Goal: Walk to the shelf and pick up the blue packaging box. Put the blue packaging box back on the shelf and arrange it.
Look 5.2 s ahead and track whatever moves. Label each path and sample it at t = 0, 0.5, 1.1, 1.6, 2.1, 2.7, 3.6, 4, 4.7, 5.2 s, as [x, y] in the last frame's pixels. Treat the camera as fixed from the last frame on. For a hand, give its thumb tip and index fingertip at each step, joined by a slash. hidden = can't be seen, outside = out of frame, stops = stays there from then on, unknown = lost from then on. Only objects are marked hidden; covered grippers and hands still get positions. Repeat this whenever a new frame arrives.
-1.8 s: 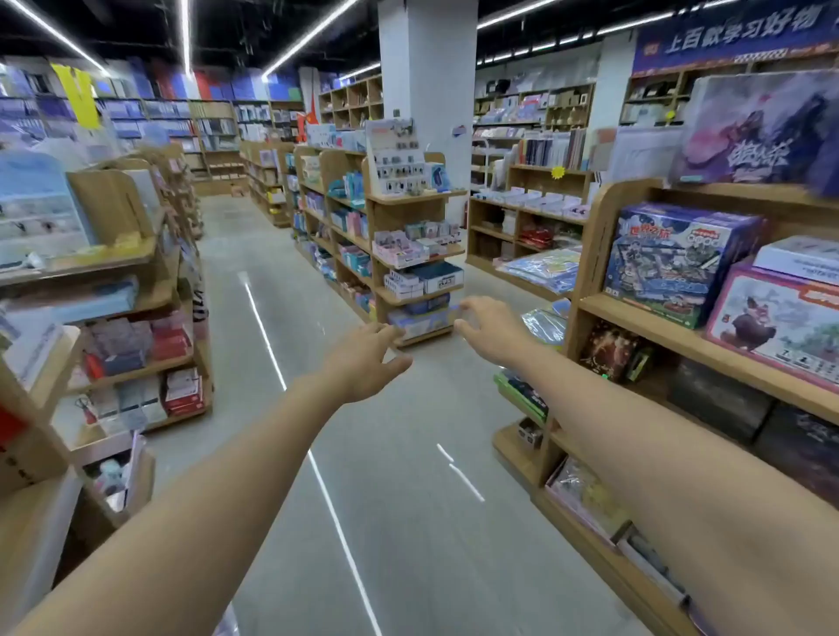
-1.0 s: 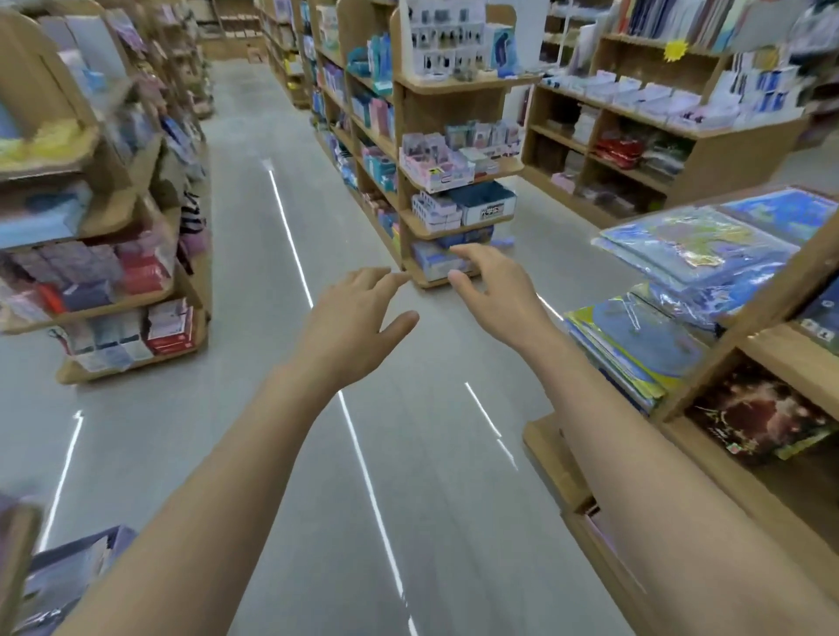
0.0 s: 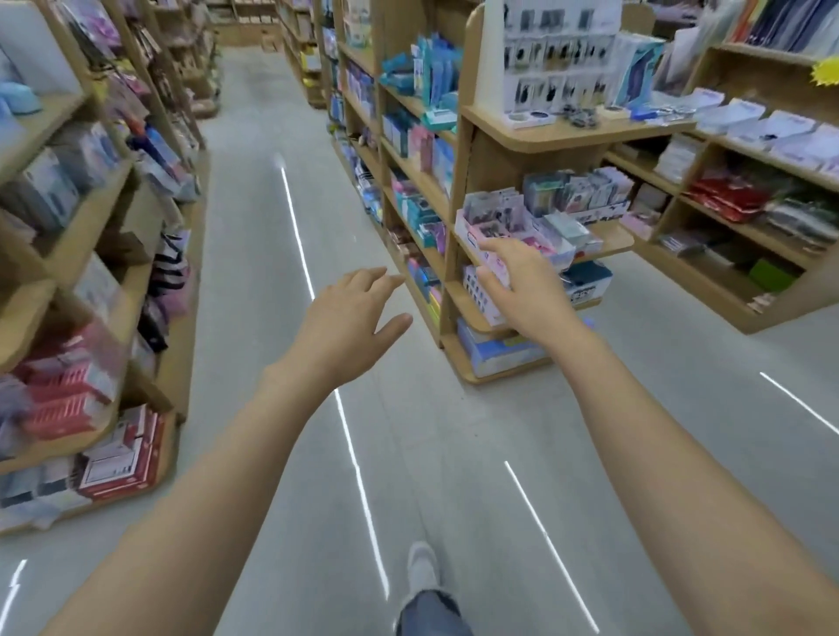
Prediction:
blue box with yellow and blue shapes: hidden hidden [411, 84] [411, 84] [411, 84] [411, 84] [411, 84] [416, 58] [408, 52] [396, 44]
left hand: [410, 313]/[402, 271] [350, 159]/[345, 140] [324, 92]/[326, 82] [350, 65]/[352, 57] [375, 60]/[381, 54] [396, 66]/[405, 68] [393, 64]/[408, 63] [396, 54]/[404, 55] [397, 47]/[400, 46] [391, 39]/[395, 41]
right hand: [480, 269]/[480, 245] [400, 143]/[401, 134] [354, 87]/[358, 83] [369, 61]/[373, 57] [390, 50]/[394, 48] [402, 62]/[406, 63] [396, 67]/[412, 75] [406, 48]/[415, 48] [397, 55]/[413, 52] [391, 35]/[402, 40]

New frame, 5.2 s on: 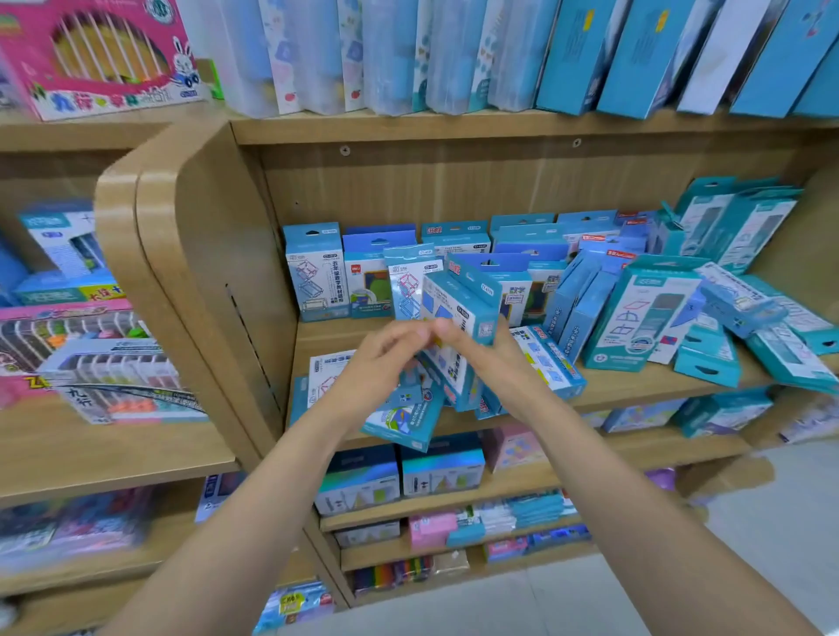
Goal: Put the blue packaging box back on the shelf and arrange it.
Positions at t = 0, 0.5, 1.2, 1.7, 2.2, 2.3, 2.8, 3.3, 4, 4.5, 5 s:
blue box with yellow and blue shapes: [458, 328] [459, 326] [355, 290] [352, 299] [355, 313] stops
narrow light-blue box with cube drawings: [321, 380] [321, 380] [321, 380] [321, 380] [321, 380] [365, 373] [370, 376] [377, 372] [440, 331] [435, 328] [321, 356]
left hand: [426, 331]/[446, 323] [413, 348]/[407, 327] [359, 365]/[319, 313] [354, 344]/[316, 293] [382, 379]/[322, 335] [390, 383]/[327, 346] [377, 394]/[316, 367] [347, 372]/[319, 375] [383, 422]/[358, 409] [371, 411]/[363, 391] [315, 413]/[284, 386]
right hand: [435, 321]/[439, 305] [490, 324]/[496, 306] [379, 289]/[398, 260] [373, 305]/[383, 277] [381, 312]/[389, 291] [375, 366]/[372, 327] [400, 384]/[391, 341] [411, 383]/[416, 349] [450, 362]/[471, 335] [444, 358]/[464, 329] [336, 401]/[354, 361]

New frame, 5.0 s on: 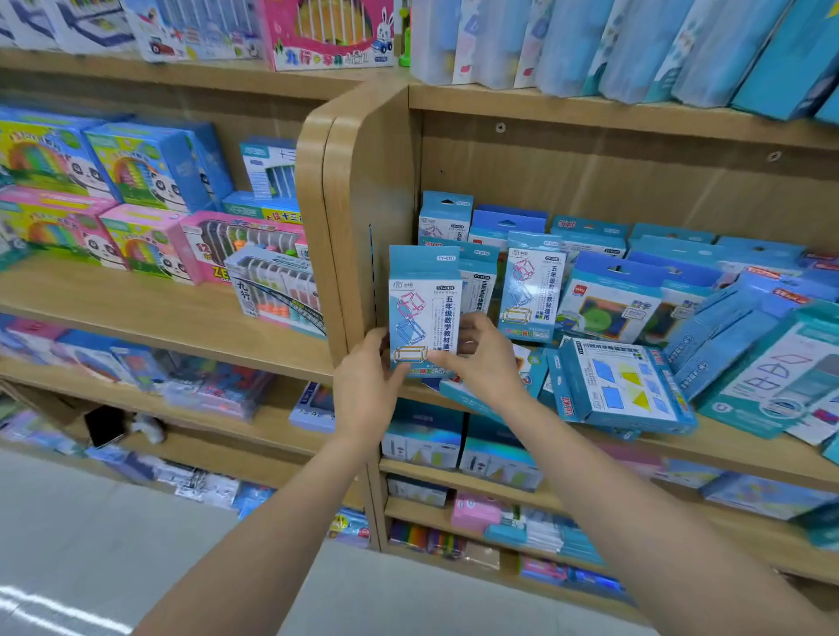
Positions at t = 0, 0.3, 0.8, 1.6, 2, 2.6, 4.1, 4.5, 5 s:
blue box with yellow and blue shapes: [475, 278] [475, 278] [475, 278] [475, 278] [475, 278] [475, 278] [467, 289] [504, 283] [510, 282]
narrow light-blue box with cube drawings: [532, 287] [532, 287] [532, 287] [532, 287] [539, 285] [552, 264] [420, 252] stops
left hand: [406, 358]/[387, 327] [386, 358]/[382, 338] [385, 395]/[391, 342] [441, 351]/[428, 287] [442, 348]/[429, 286] [428, 354]/[426, 290] [417, 351]/[429, 281] [412, 352]/[423, 287] [380, 352]/[373, 287]
right hand: [426, 353]/[451, 325] [421, 353]/[444, 323] [416, 355]/[440, 325] [517, 287]/[543, 244] [524, 288]/[540, 251] [539, 256]/[562, 238] [468, 291]/[480, 254] [518, 284]/[541, 244] [409, 333]/[442, 272]

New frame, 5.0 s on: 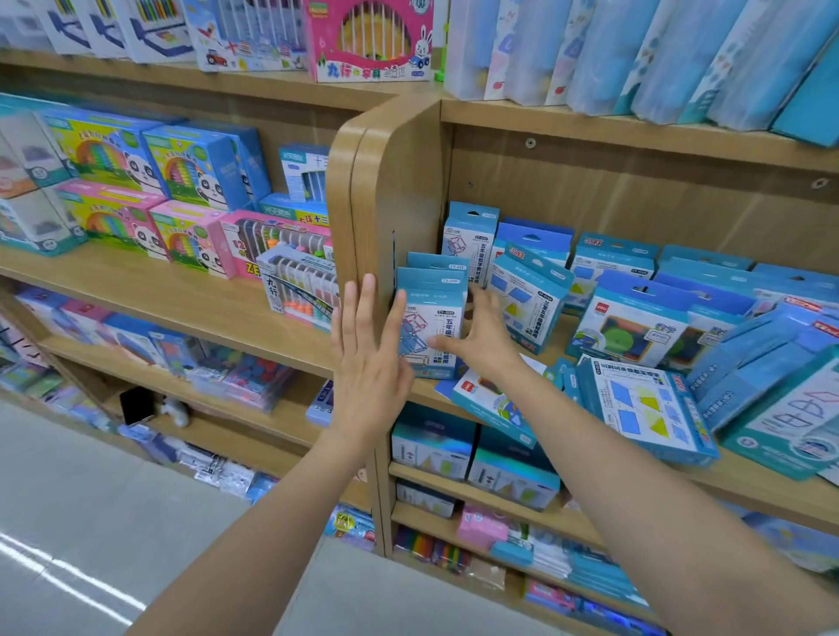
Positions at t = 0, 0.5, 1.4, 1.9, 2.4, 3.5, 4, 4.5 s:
narrow light-blue box with cube drawings: [430, 323] [447, 303] [444, 289] stops
narrow light-blue box with cube drawings: [439, 266] [464, 264] [457, 244] stops
blue box with green circle picture: [496, 397] [496, 397] [496, 397] [496, 397] [488, 392] [500, 392] [508, 443] [508, 443]
blue box with yellow and blue shapes: [642, 407] [642, 407] [642, 407] [642, 407] [642, 407] [623, 395] [517, 370] [537, 363]
left hand: [395, 355]/[393, 291] [429, 366]/[441, 312] [461, 332]/[450, 290] [460, 357]/[462, 327] [481, 384]/[455, 369] [518, 414]/[513, 391] [486, 374]/[482, 370] [522, 401]/[509, 369]
right hand: [425, 339]/[462, 282] [442, 314]/[486, 279] [528, 286]/[549, 249] [490, 378]/[508, 341] [482, 401]/[506, 361] [592, 429]/[605, 385] [556, 355]/[568, 347] [560, 356]/[585, 350]

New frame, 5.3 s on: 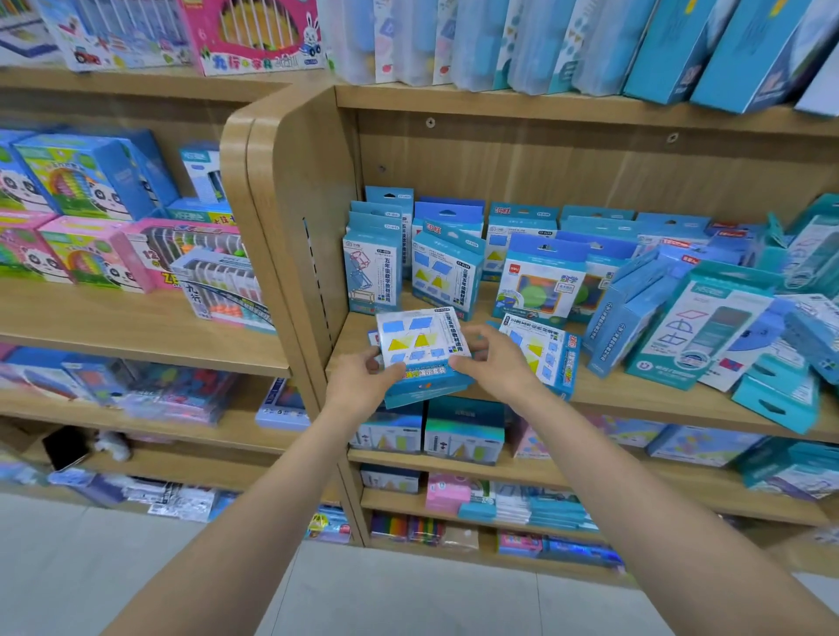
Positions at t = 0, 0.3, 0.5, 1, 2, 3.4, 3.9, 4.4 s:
blue box with green circle picture: [417, 391] [417, 391] [417, 391] [417, 391] [417, 391] [410, 362] [388, 318] [387, 313]
blue box with yellow and blue shapes: [422, 346] [429, 348] [430, 347] [417, 348] [480, 260] [529, 282] stops
blue box with yellow and blue shapes: [537, 351] [537, 351] [531, 353] [460, 343] [480, 323] [523, 333] stops
left hand: [404, 357]/[395, 353] [415, 357]/[402, 350] [420, 356]/[395, 343] [392, 334]/[393, 343] [456, 341]/[436, 312] [399, 375]/[390, 385] [363, 346]/[349, 326] [374, 356]/[344, 303]
right hand: [449, 355]/[454, 333] [511, 388]/[510, 342] [518, 373]/[518, 341] [447, 336]/[455, 319] [509, 352]/[519, 307] [450, 372]/[463, 355] [426, 324]/[437, 307] [416, 325]/[433, 304]

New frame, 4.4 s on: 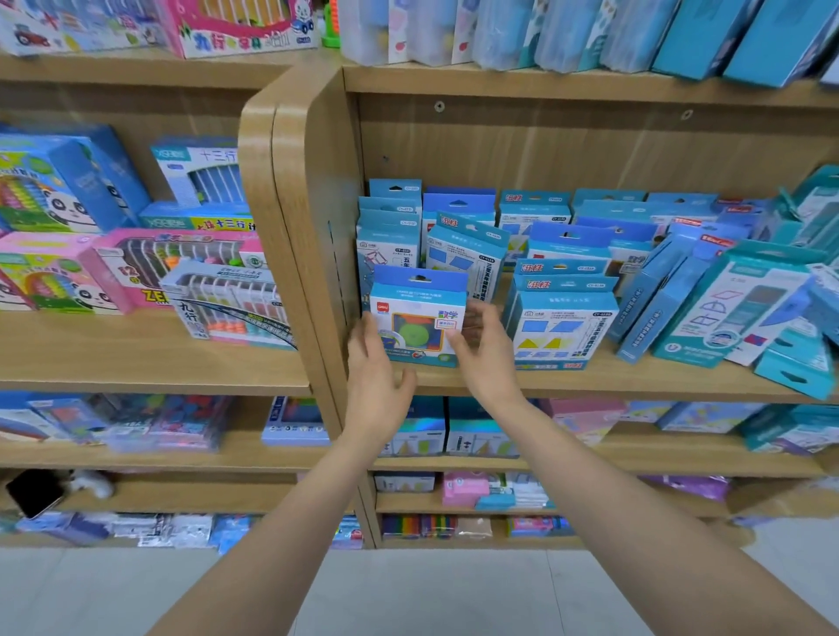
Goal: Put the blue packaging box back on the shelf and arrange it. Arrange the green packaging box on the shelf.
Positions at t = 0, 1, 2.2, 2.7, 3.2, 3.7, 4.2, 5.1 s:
blue box with yellow and blue shapes: [562, 271] [560, 274] [595, 277] stops
blue box with yellow and blue shapes: [560, 327] [560, 326] [584, 329] stops
tall green box with geometric drawings: [733, 307] [733, 307] [748, 326] [720, 305] [751, 310] [798, 372] outside outside
left hand: [406, 365]/[368, 310] [543, 342]/[513, 294] [586, 342]/[541, 279] [699, 337]/[706, 299] [715, 345]/[713, 307] [818, 360]/[782, 362] outside/[831, 357] outside
right hand: [448, 327]/[463, 304] [572, 333]/[598, 289] [703, 329]/[734, 328] [729, 316]/[774, 299] [798, 314]/[803, 306] outside outside outside

